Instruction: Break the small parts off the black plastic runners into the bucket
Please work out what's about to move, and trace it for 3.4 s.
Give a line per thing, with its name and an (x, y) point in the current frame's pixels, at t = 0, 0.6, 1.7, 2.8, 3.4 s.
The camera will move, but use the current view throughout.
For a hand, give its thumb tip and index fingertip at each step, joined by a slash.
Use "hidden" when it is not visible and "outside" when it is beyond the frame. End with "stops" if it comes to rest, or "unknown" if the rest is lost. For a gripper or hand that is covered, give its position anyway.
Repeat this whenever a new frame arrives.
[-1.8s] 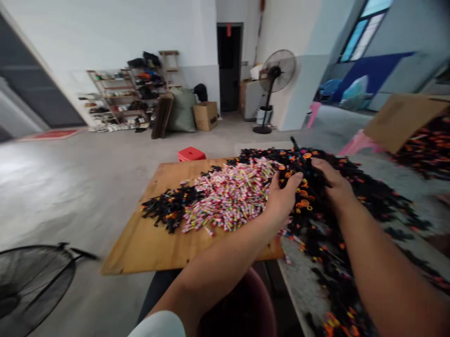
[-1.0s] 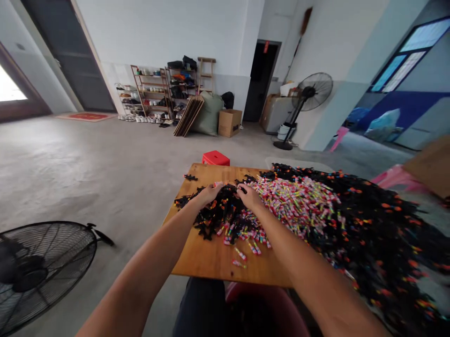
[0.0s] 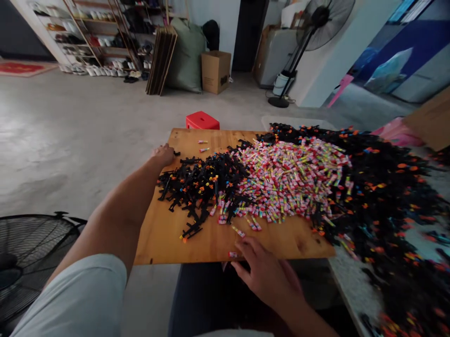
black plastic part: (174, 153) (155, 171) outside outside outside
small pink striped tube: (236, 255) (267, 298) outside outside outside
left hand: (176, 158)/(173, 156) (164, 177)/(163, 172) outside/(322, 336) outside outside/(302, 336)
right hand: (238, 259)/(235, 247) (259, 274)/(255, 264) outside/(324, 330) outside outside/(299, 335)

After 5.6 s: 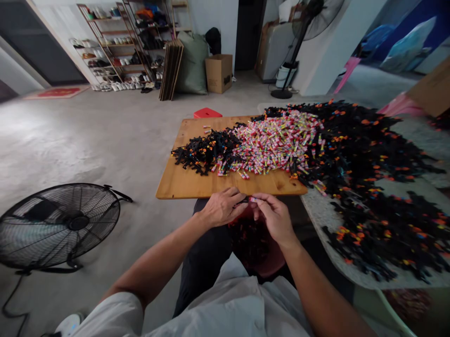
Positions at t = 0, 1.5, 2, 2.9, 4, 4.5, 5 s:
black plastic part: hidden hidden (200, 172) (227, 197) (236, 199) stops
small pink striped tube: hidden hidden (242, 174) (241, 192) (249, 200) (251, 202) (251, 205)
left hand: (246, 206)/(246, 202) (218, 186)/(221, 181) (200, 178)/(205, 176) (234, 195)/(236, 190) (245, 205)/(249, 200) (246, 207)/(251, 203) (247, 208)/(251, 207)
right hand: (257, 201)/(251, 198) (257, 190)/(252, 192) (243, 176)/(245, 178) (244, 193)/(243, 191) (253, 200)/(249, 199) (256, 201)/(251, 201) unknown

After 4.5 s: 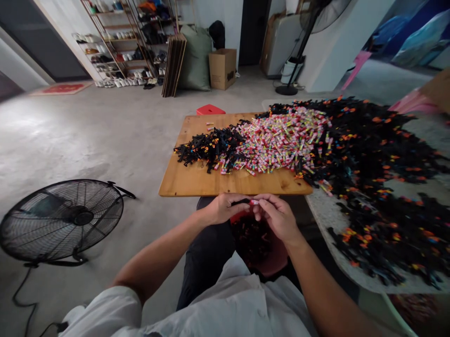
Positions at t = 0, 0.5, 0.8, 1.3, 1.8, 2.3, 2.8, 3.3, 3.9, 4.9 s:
black plastic part: (240, 201) (239, 200) (240, 201) (242, 210) (241, 211) hidden hidden hidden hidden hidden
small pink striped tube: (255, 201) (255, 205) (254, 207) (250, 211) (248, 209) hidden hidden hidden hidden hidden
black plastic part: hidden hidden hidden hidden hidden hidden (237, 155) (233, 155) (235, 165) (249, 187)
small pink striped tube: hidden hidden hidden hidden hidden hidden hidden (251, 169) (260, 171) (262, 184)
left hand: (250, 207)/(255, 203) (251, 208)/(255, 206) (251, 211)/(255, 203) (252, 220)/(254, 214) (250, 215)/(248, 218) (233, 164)/(232, 161) (238, 161)/(235, 157) (235, 159)/(236, 157) (238, 159)/(236, 161) (265, 195)/(263, 194)

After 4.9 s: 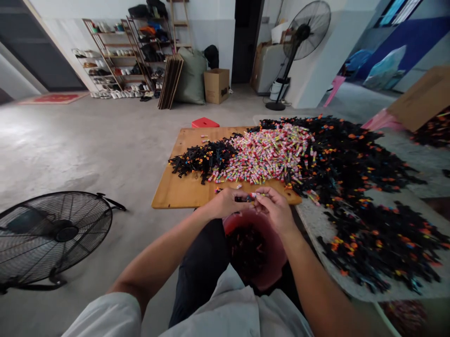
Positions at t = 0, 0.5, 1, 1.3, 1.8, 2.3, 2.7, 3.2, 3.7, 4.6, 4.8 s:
black plastic part: (241, 198) (242, 201) (242, 199) (242, 201) (241, 210) hidden hidden hidden hidden hidden hidden
small pink striped tube: (254, 196) (253, 197) (254, 196) (254, 198) (255, 211) hidden hidden hidden hidden hidden hidden
black plastic part: (220, 190) (220, 190) (220, 190) (220, 190) (220, 190) (229, 194) (227, 188) (234, 187) (240, 198) (241, 206) (239, 214)
small pink striped tube: (238, 186) (238, 186) (238, 186) (238, 186) (238, 186) (236, 188) (250, 186) (252, 193) (255, 201) (253, 204) (254, 213)
left hand: (256, 206)/(255, 205) (256, 211)/(253, 209) (255, 209)/(251, 209) (255, 211)/(252, 210) (252, 221)/(252, 219) (231, 197)/(235, 189) (228, 192)/(232, 183) (238, 189)/(242, 188) (246, 201)/(252, 199) (252, 208)/(246, 208) (250, 218)/(247, 213)
right hand: (256, 195)/(256, 194) (255, 199)/(253, 195) (256, 198)/(254, 195) (256, 199)/(252, 196) (254, 214)/(248, 211) (241, 193)/(236, 188) (247, 190)/(247, 189) (254, 194)/(253, 193) (256, 201)/(255, 201) (255, 202)/(254, 204) (254, 211)/(255, 216)

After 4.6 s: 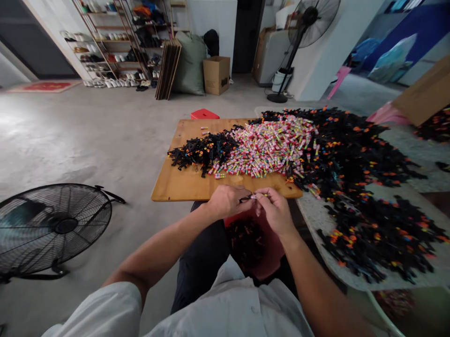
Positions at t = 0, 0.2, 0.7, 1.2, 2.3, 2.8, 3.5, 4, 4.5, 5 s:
small pink striped tube: (255, 197) (254, 206) hidden hidden hidden hidden hidden hidden hidden hidden
black plastic part: hidden hidden hidden (215, 169) (230, 177) (235, 179) (231, 185) (232, 188) hidden hidden
small pink striped tube: hidden hidden hidden hidden (245, 181) (253, 187) (250, 192) (248, 199) (256, 221) hidden
left hand: (253, 201)/(248, 201) (251, 211)/(248, 206) (220, 177)/(221, 172) (218, 170)/(216, 168) (230, 171)/(232, 174) (240, 173)/(239, 177) (241, 183)/(246, 184) (249, 197)/(252, 196) (211, 193)/(211, 197) (202, 156)/(200, 153)
right hand: (257, 194)/(256, 196) (255, 204)/(256, 209) (235, 169)/(234, 167) (227, 171)/(224, 170) (245, 183)/(245, 181) (255, 188)/(252, 187) (252, 191)/(250, 194) (251, 199)/(246, 198) (257, 218)/(258, 223) (211, 179)/(212, 180)

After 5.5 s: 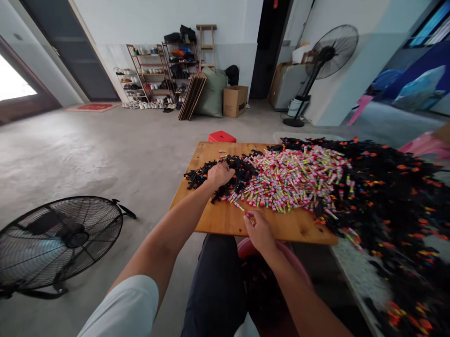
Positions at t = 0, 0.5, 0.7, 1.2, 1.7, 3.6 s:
small pink striped tube: (240, 208) (244, 204) (246, 205) (295, 211) (315, 260) hidden
black plastic part: hidden (239, 159) (241, 156) (259, 203) (279, 240) hidden
left hand: (232, 170)/(228, 172) (244, 161)/(234, 158) (243, 159)/(240, 159) (264, 211)/(269, 205) (288, 254)/(283, 239) unknown
right hand: (246, 215)/(246, 214) (250, 216)/(248, 215) (250, 216)/(248, 215) (281, 219)/(275, 212) (298, 244)/(289, 239) (239, 212)/(241, 212)

